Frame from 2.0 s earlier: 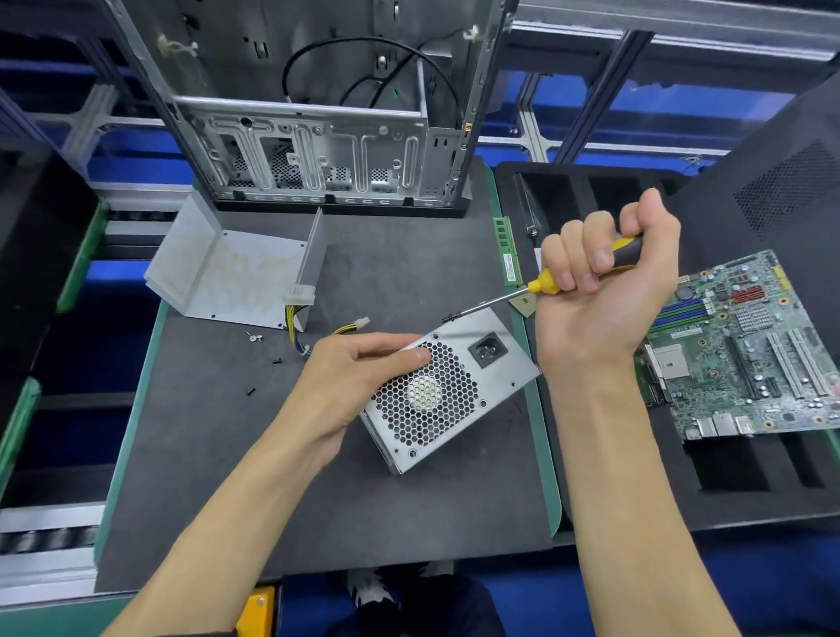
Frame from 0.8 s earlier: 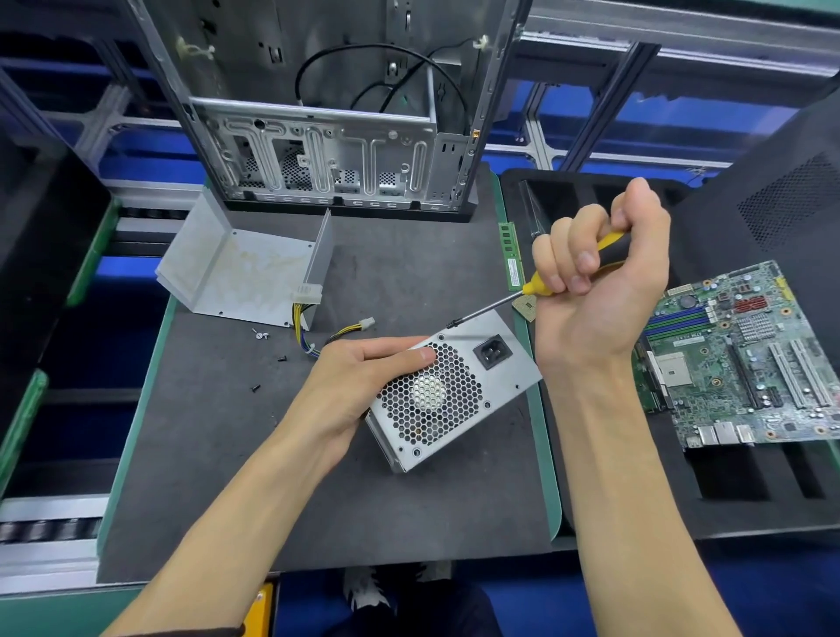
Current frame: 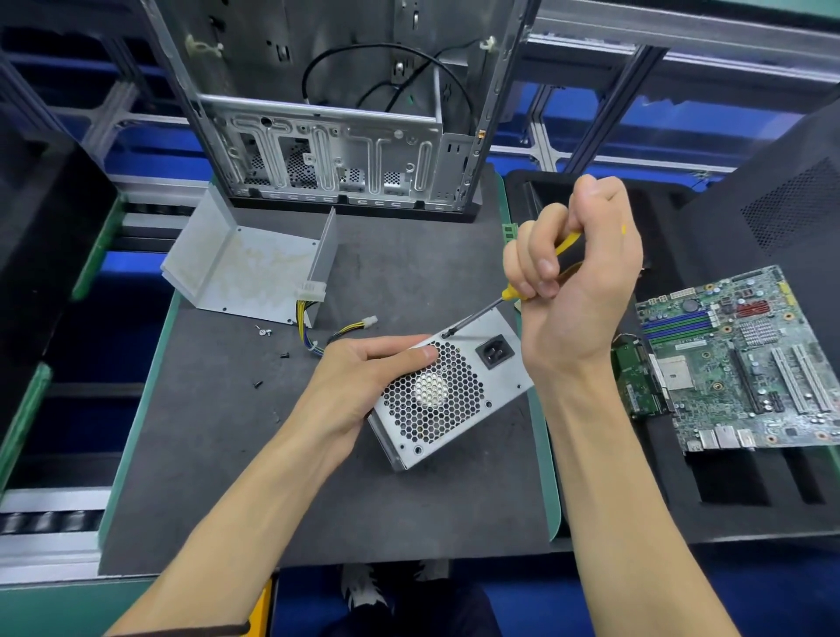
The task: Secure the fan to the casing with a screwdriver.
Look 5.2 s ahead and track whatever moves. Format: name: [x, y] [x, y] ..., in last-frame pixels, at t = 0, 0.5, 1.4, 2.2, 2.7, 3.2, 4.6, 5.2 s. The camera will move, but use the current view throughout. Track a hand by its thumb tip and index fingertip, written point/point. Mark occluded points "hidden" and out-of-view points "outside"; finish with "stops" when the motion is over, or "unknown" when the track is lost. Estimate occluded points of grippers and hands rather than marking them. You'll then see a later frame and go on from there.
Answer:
yellow and black screwdriver: [521, 288] [490, 263] [458, 264] [480, 278] [478, 281] [476, 280] [324, 255] [341, 266]
left hand: [438, 354]/[442, 342] [436, 353]/[442, 343] [436, 354]/[440, 344] [434, 348]/[441, 344] [417, 338]/[437, 341] [413, 339]/[434, 346] [265, 389]/[269, 374] [243, 381]/[254, 384]
right hand: [567, 188]/[575, 233] [498, 166]/[488, 209] [466, 197]/[426, 186] [480, 205]/[473, 194] [491, 208]/[461, 214] [510, 209]/[453, 203] [394, 191]/[368, 209] [404, 201]/[378, 217]

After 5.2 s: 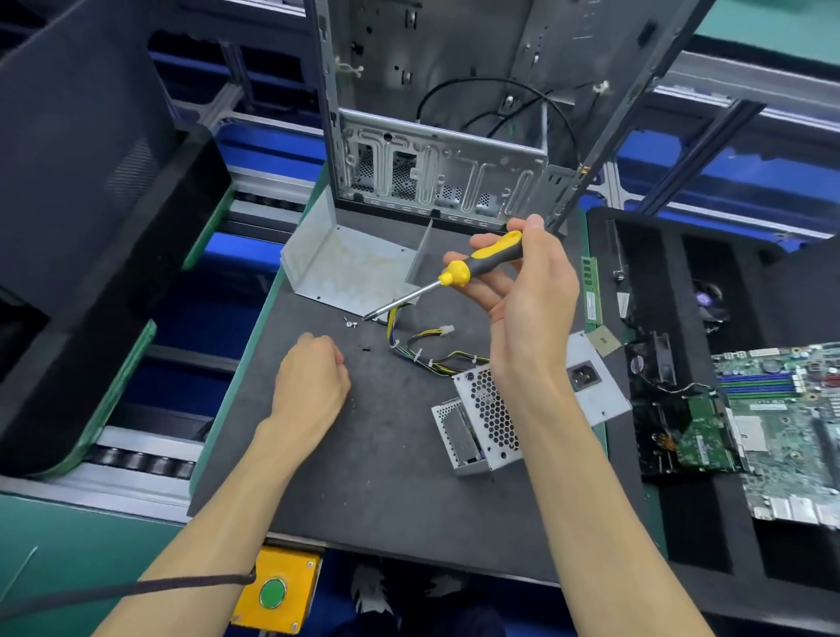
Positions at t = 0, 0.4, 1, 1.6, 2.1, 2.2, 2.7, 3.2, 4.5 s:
yellow and black screwdriver: [457, 273] [555, 286] [583, 321] [588, 341] [615, 361] [618, 356] [624, 376] [682, 396] [663, 388]
small black screw: hidden hidden [492, 339] [501, 348] [514, 363] [501, 350] [510, 376] [560, 390] [513, 388]
left hand: [329, 364]/[337, 369] [430, 320]/[440, 315] [488, 356]/[491, 342] [503, 359]/[512, 348] [529, 386]/[542, 363] [533, 390]/[538, 353] [520, 394]/[536, 389] [593, 419]/[610, 408] [490, 448]/[471, 419]
right hand: [529, 223]/[500, 234] [641, 254]/[607, 260] [682, 298]/[647, 301] [678, 322]/[635, 314] [705, 344]/[691, 350] [710, 342]/[697, 347] [714, 354]/[704, 366] [776, 377]/[769, 392] [773, 351]/[752, 366]

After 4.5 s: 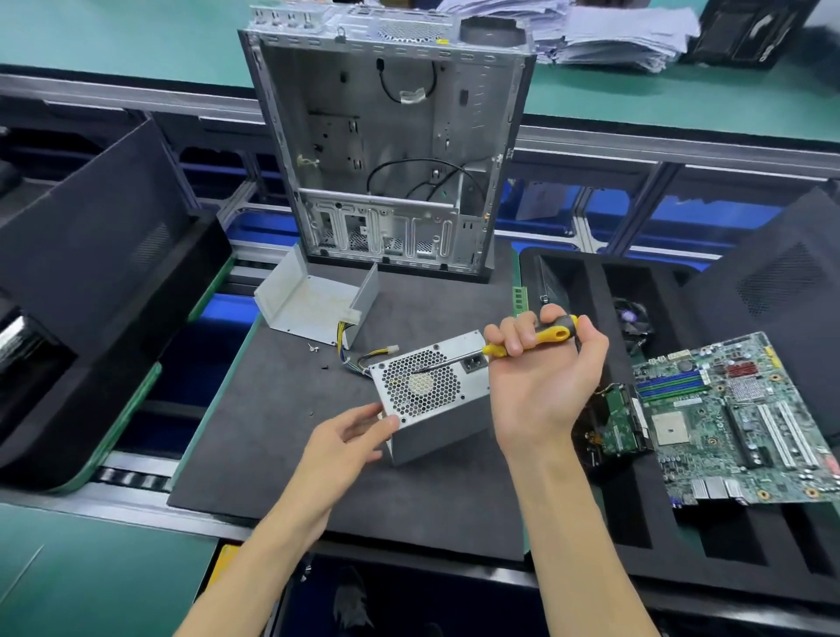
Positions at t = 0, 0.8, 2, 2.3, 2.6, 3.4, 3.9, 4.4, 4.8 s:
yellow and black screwdriver: [496, 349] [444, 348] [396, 361] [395, 359] [393, 358] [387, 363] [417, 325] [397, 292] [403, 285]
small black screw: [416, 373] [406, 406] [402, 412] stops
small black screw: [324, 368] [324, 368] [324, 368] [324, 368] [324, 368] [324, 368] [324, 368] [321, 364] [323, 351]
left hand: [394, 417]/[389, 403] [391, 410]/[393, 382] [392, 411]/[389, 385] [391, 412]/[388, 386] [393, 412]/[388, 387] [393, 409]/[390, 391] [357, 383]/[372, 392] [320, 378]/[323, 371] [331, 358]/[331, 356]
right hand: [567, 316]/[542, 324] [464, 308]/[443, 333] [374, 326]/[393, 322] [381, 321]/[382, 313] [384, 319]/[367, 309] [358, 316]/[366, 318] [435, 249]/[434, 285] [438, 240]/[433, 255] [441, 240]/[439, 253]

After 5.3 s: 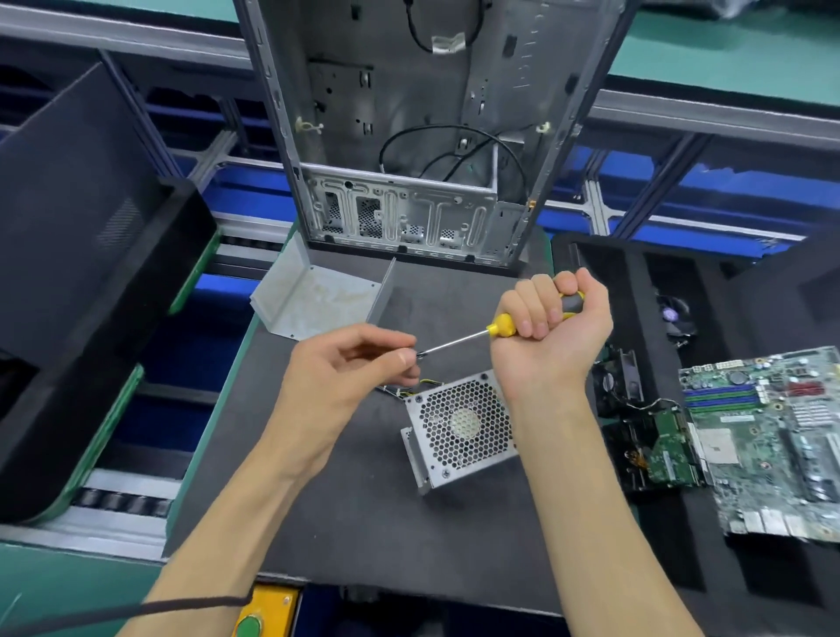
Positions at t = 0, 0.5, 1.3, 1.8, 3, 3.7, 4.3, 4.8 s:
yellow and black screwdriver: [503, 326] [558, 384] [631, 428] [593, 432] [551, 424] [590, 434] [557, 406] [558, 422]
small black screw: [419, 356] [471, 424] [573, 501] [570, 518] [574, 522] [581, 518] [544, 490] [529, 492]
left hand: [411, 359]/[413, 340] [461, 425]/[458, 407] [492, 480]/[484, 409] [487, 479]/[485, 411] [487, 473]/[486, 408] [457, 419]/[432, 372] [463, 422]/[439, 402] [463, 420]/[443, 397]
right hand: [567, 269]/[569, 294] [635, 335]/[641, 368] [687, 356]/[695, 405] [622, 348]/[603, 398] [519, 382]/[553, 370] [598, 335]/[612, 405] [562, 358]/[539, 360] [582, 398]/[569, 398]

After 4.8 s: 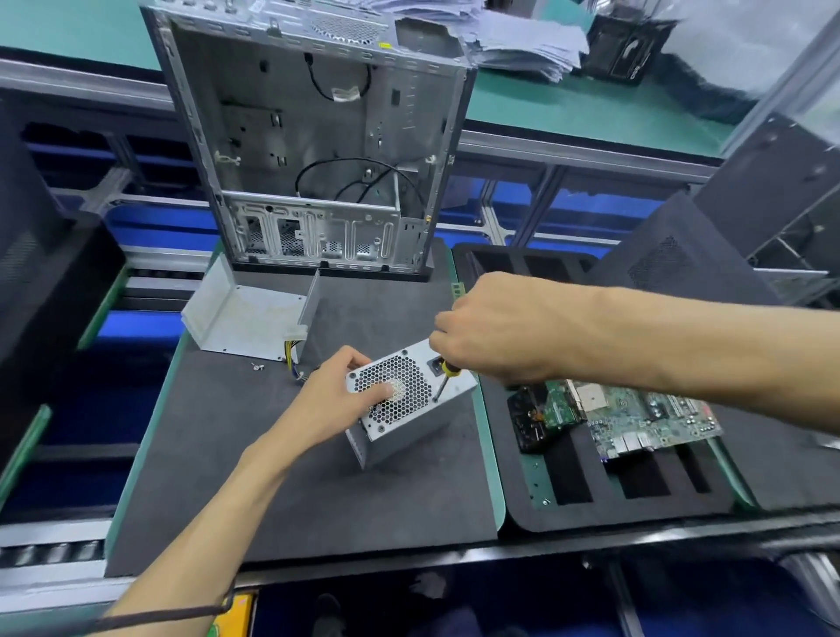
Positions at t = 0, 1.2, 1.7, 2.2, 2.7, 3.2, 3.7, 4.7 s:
yellow and black screwdriver: [454, 360] [474, 366] [463, 359] [467, 368] [462, 369] [474, 378] [460, 377] [462, 369]
right hand: [467, 339]/[460, 342] [475, 365]/[489, 383] [458, 353]/[471, 337] [474, 365]/[478, 357] [463, 355]/[474, 351] [479, 373]/[491, 379] [456, 364]/[478, 360] [461, 357]/[490, 369]

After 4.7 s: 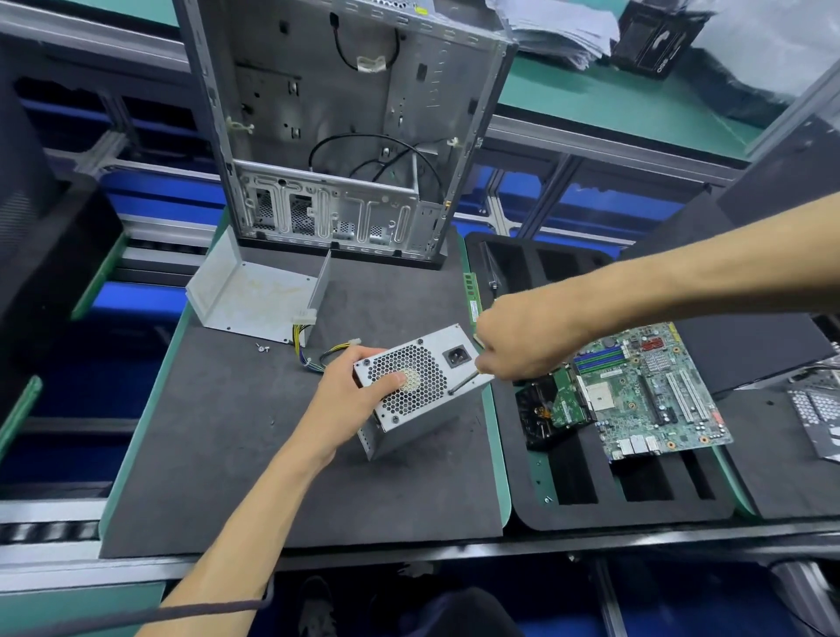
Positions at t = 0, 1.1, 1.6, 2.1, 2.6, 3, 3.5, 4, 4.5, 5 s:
yellow and black screwdriver: [488, 365] [492, 371] [495, 366] [494, 367] [492, 360] [494, 366] [484, 363] [484, 360] [442, 346] [446, 389]
right hand: [487, 352]/[519, 368] [498, 364]/[506, 388] [500, 362]/[515, 353] [495, 355]/[510, 384] [500, 358]/[523, 356] [500, 358]/[513, 382] [483, 356]/[498, 342] [467, 355]/[506, 343] [438, 345]/[450, 326] [448, 392]/[446, 378]

